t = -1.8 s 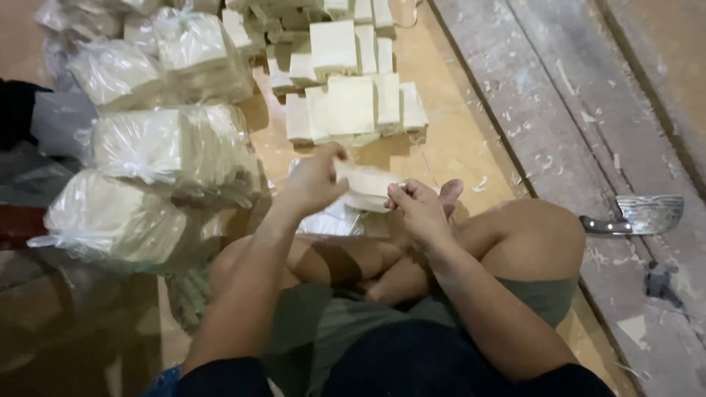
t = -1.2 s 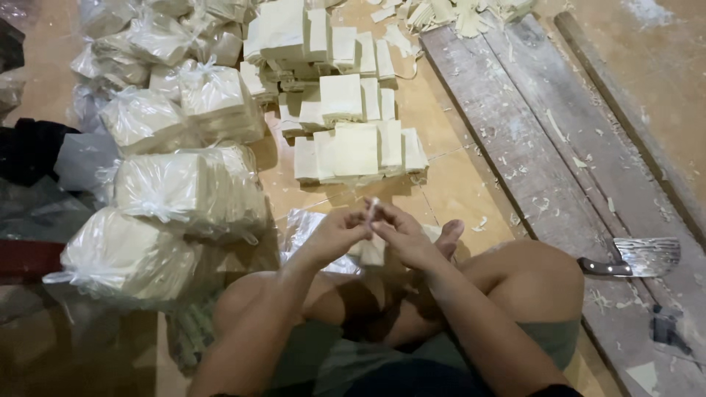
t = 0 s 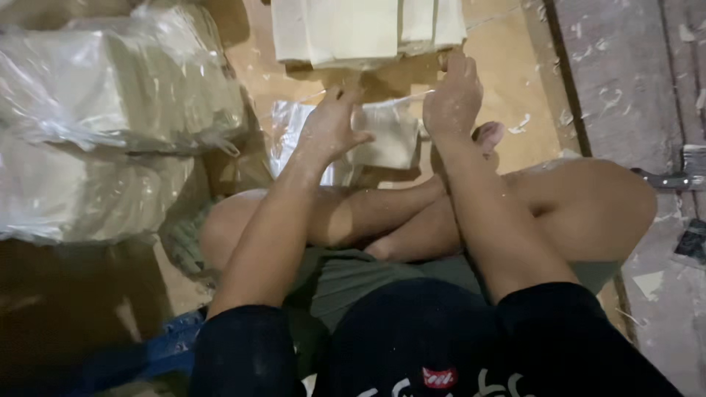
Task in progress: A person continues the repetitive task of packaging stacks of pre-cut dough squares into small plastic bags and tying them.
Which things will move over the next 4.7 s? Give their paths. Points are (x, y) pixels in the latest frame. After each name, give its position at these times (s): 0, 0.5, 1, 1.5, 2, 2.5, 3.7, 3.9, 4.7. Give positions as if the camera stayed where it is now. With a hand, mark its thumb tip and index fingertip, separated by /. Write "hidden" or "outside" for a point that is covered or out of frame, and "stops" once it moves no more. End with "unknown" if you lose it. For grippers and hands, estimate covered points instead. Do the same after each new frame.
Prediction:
small bagged stack of dough squares: (386, 135) (377, 138) (380, 131) (385, 134) (379, 134) (386, 130) (265, 101) stops
small clear plastic bag: hidden hidden hidden hidden hidden hidden (347, 149) (362, 145) (431, 251)
left hand: (373, 139)/(361, 103) (384, 132)/(375, 108) (333, 110)/(337, 117) (382, 106)/(380, 102) (373, 101)/(378, 108) (382, 145)/(374, 101) (330, 131)/(334, 101) (347, 131)/(348, 130) (424, 231)/(424, 203)
right hand: (446, 84)/(442, 74) (389, 104)/(388, 113) (422, 106)/(424, 105) (383, 105)/(371, 82) (379, 105)/(373, 95) (386, 122)/(405, 94) (381, 139)/(383, 142) (397, 132)/(395, 132) (430, 240)/(426, 206)

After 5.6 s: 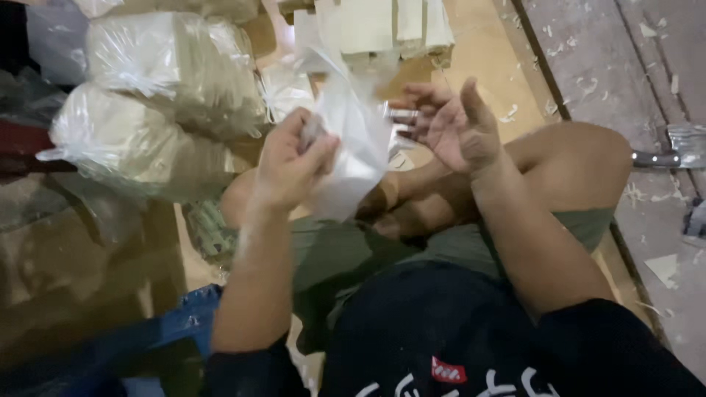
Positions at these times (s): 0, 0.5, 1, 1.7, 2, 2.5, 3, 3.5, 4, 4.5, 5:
small clear plastic bag: (347, 138) (339, 157) (313, 129) (400, 133) (370, 145) (373, 120) (458, 59) (409, 111) (401, 101) (407, 110) (420, 121)
stack of pale dough squares: (366, 26) (366, 26) (366, 26) (366, 26) (366, 26) (366, 26) (366, 26) (366, 26) (368, 15) (352, 11) (411, 79)
left hand: (334, 135)/(325, 137) (302, 166)/(308, 160) (275, 90)/(269, 89) (368, 145)/(368, 142) (320, 117)/(325, 121) (331, 97)/(337, 108) (333, 119)/(336, 120) (331, 14)/(319, 6) (376, 9)/(347, 14) (367, 5)/outside (393, 113)/(382, 56)
right hand: (473, 87)/(404, 92) (372, 149)/(354, 111) (359, 146)/(360, 151) (372, 137)/(411, 131) (397, 149)/(474, 107) (383, 134)/(413, 73) outside (442, 67)/(436, 72) (434, 67)/(429, 71) (439, 68)/(434, 73) (420, 61)/(414, 62)

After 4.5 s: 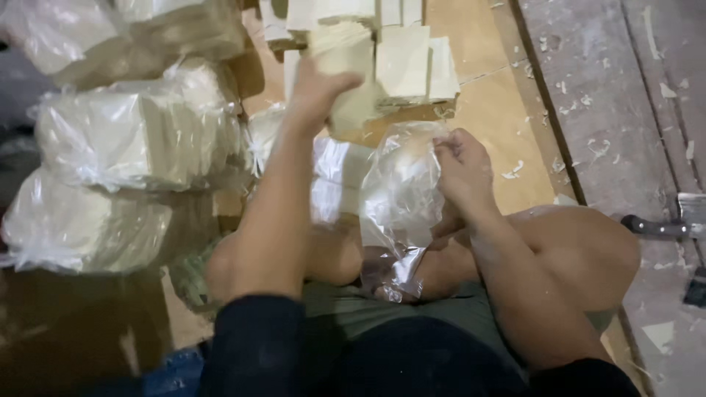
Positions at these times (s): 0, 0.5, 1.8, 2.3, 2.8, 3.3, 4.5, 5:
small clear plastic bag: (405, 185) (419, 217) (385, 178) (377, 189) (383, 219) (387, 194) (384, 169) (379, 160)
stack of pale dough squares: (346, 77) (412, 182) (388, 169) (378, 182) (385, 211) (389, 194) (386, 174) (380, 163)
left hand: (363, 77)/(313, 45) (390, 216)/(380, 167) (360, 153)/(355, 140) (351, 181)/(359, 154) (376, 204)/(390, 202) (380, 171)/(386, 159) (378, 167)/(366, 136) (386, 175)/(376, 139)
right hand: (441, 144)/(436, 148) (422, 152)/(415, 147) (384, 208)/(379, 222) (393, 191)/(394, 203) (389, 185)/(378, 162) (396, 162)/(384, 142) (410, 145)/(403, 133) (397, 148)/(395, 146)

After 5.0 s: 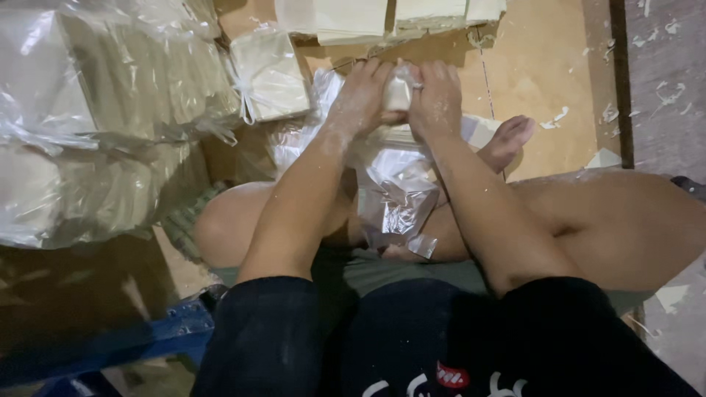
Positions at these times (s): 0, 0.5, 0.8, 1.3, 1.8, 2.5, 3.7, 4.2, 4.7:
small clear plastic bag: (397, 101) (398, 125) (398, 123) (404, 129) (393, 128) (389, 127) (255, 75) stops
stack of pale dough squares: (397, 105) (398, 127) (398, 126) (403, 131) (393, 130) (390, 129) (257, 77) stops
small clear plastic bag: (397, 201) (397, 201) (397, 201) (397, 201) (397, 201) (397, 201) (396, 173) (369, 147) (307, 117)
left hand: (403, 119)/(394, 71) (349, 96)/(352, 104) (382, 83)/(384, 91) (403, 87)/(402, 86) (397, 81)/(401, 90) (391, 133)/(389, 104) (383, 142)/(378, 98) (326, 121)/(334, 127) (36, 209)/(56, 168)
right hand: (420, 85)/(417, 83) (459, 82)/(461, 85) (404, 101)/(407, 100) (408, 91)/(396, 57) (406, 92)/(402, 83) (386, 136)/(396, 97) (401, 123)/(397, 118) (415, 134)/(427, 138) (382, 234)/(354, 190)

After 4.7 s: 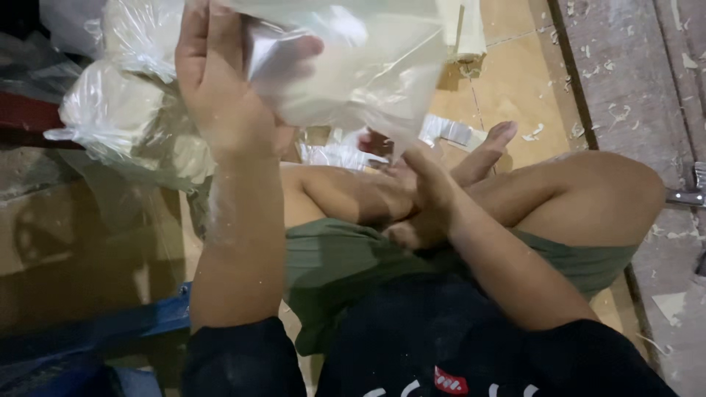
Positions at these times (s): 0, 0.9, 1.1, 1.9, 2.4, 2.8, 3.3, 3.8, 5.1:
small clear plastic bag: (347, 66) (455, 143) (456, 139) (420, 115) (418, 113) (425, 127) (451, 130) (475, 135) (402, 102)
stack of pale dough squares: (375, 36) (375, 36) (375, 36) (382, 26) (382, 27) (359, 11) (379, 113) (460, 150) (411, 103)
left hand: (225, 9)/outside (453, 158)/(434, 122) (434, 140)/(436, 139) (378, 11)/(342, 10) (387, 16)/(360, 17) (363, 14)/outside (368, 132)/(327, 89) (435, 168)/(467, 123) (409, 78)/(392, 75)
right hand: (397, 144)/(375, 129) (452, 113)/(439, 139) (450, 127)/(453, 157) (458, 116)/(456, 118) (445, 121)/(464, 131) (465, 119)/(463, 115) (464, 102)/(474, 99) (496, 85)/(495, 94) (402, 170)/(408, 184)

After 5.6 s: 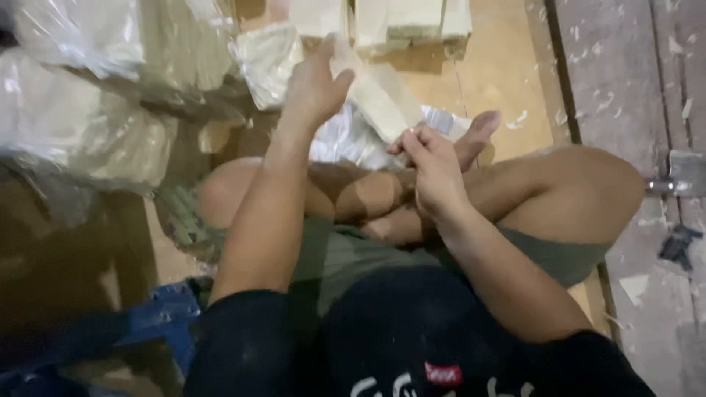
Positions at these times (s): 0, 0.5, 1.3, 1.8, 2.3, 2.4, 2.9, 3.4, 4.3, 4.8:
small clear plastic bag: (375, 97) (378, 106) (391, 135) (379, 100) (379, 98) (378, 95) (381, 103) (386, 95) (378, 102) (390, 99)
stack of pale dough squares: (381, 101) (380, 107) (391, 137) (379, 103) (379, 101) (378, 98) (381, 105) (386, 97) (377, 104) (390, 102)
left hand: (344, 76)/(335, 42) (339, 113)/(346, 99) (383, 106)/(380, 110) (393, 69)/(392, 78) (379, 124)/(385, 65) (379, 116)/(381, 66) (345, 78)/(347, 85) (380, 76)/(392, 69) (382, 63)/(378, 72) (386, 119)/(388, 83)
right hand: (405, 128)/(400, 148) (401, 119)/(404, 130) (396, 98)/(393, 84) (405, 71)/(397, 67) (393, 70)/(392, 65) (395, 69)/(393, 72) (434, 68)/(435, 70) (387, 71)/(375, 55) (390, 69)/(389, 71) (387, 107)/(406, 86)

